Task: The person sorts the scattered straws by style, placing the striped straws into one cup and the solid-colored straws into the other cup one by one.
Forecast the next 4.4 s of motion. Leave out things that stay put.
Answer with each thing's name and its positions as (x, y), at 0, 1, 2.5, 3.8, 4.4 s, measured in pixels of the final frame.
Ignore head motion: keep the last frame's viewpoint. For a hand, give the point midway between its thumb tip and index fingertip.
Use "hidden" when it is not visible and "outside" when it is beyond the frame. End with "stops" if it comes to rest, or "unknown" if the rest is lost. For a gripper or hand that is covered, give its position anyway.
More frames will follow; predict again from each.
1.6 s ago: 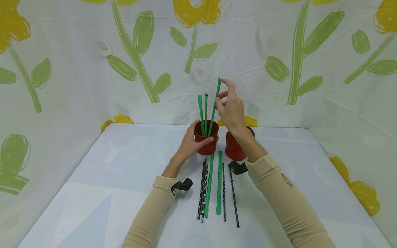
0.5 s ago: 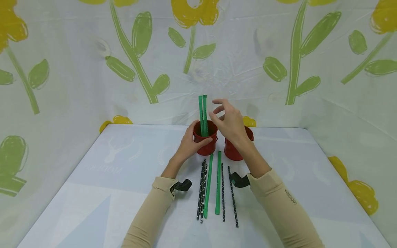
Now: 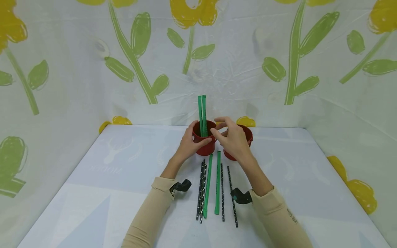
right hand: (212, 125) (213, 149) (214, 168) stops

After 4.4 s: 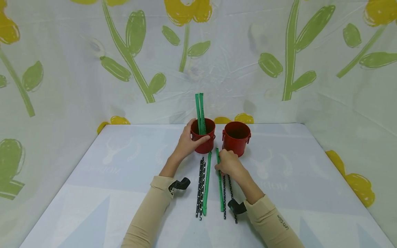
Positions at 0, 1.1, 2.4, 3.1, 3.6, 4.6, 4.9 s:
green wrapped straw: (220, 180) (221, 171) (220, 139) (214, 96) (212, 98) (208, 106) (202, 115)
right hand: (215, 166) (216, 155) (220, 126) (214, 85) (213, 86) (208, 99) (208, 101)

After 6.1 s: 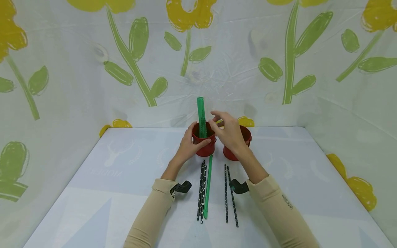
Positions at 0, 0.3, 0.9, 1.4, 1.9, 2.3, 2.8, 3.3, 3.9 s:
right hand: (209, 117) (212, 124) (214, 138) (211, 149) (210, 160) (210, 166) (210, 172) stops

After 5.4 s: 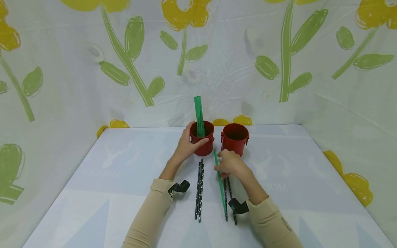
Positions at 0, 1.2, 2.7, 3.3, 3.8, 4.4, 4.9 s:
green wrapped straw: (220, 180) (218, 148) (208, 110) (201, 117) hidden hidden hidden
right hand: (214, 164) (217, 139) (207, 106) (205, 111) (208, 117) (208, 128) (215, 133)

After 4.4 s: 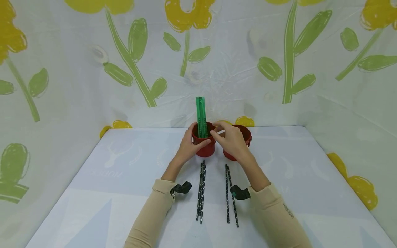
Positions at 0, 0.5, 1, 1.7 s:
right hand: (211, 129) (217, 134) (228, 131) (235, 131)

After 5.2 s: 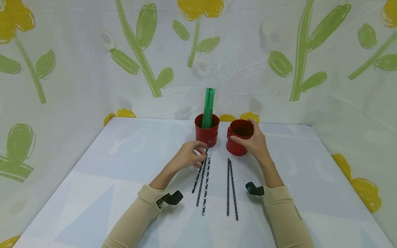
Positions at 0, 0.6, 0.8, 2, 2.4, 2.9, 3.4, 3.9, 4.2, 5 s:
black patterned straw: (202, 167) (204, 164) (204, 163) (213, 148) (216, 145) (219, 141) (221, 137) (223, 132) (227, 129) (232, 120)
left hand: (205, 153) (207, 150) (207, 149) (213, 138) (217, 136) (219, 132) (222, 129) (224, 124) (227, 121) (232, 112)

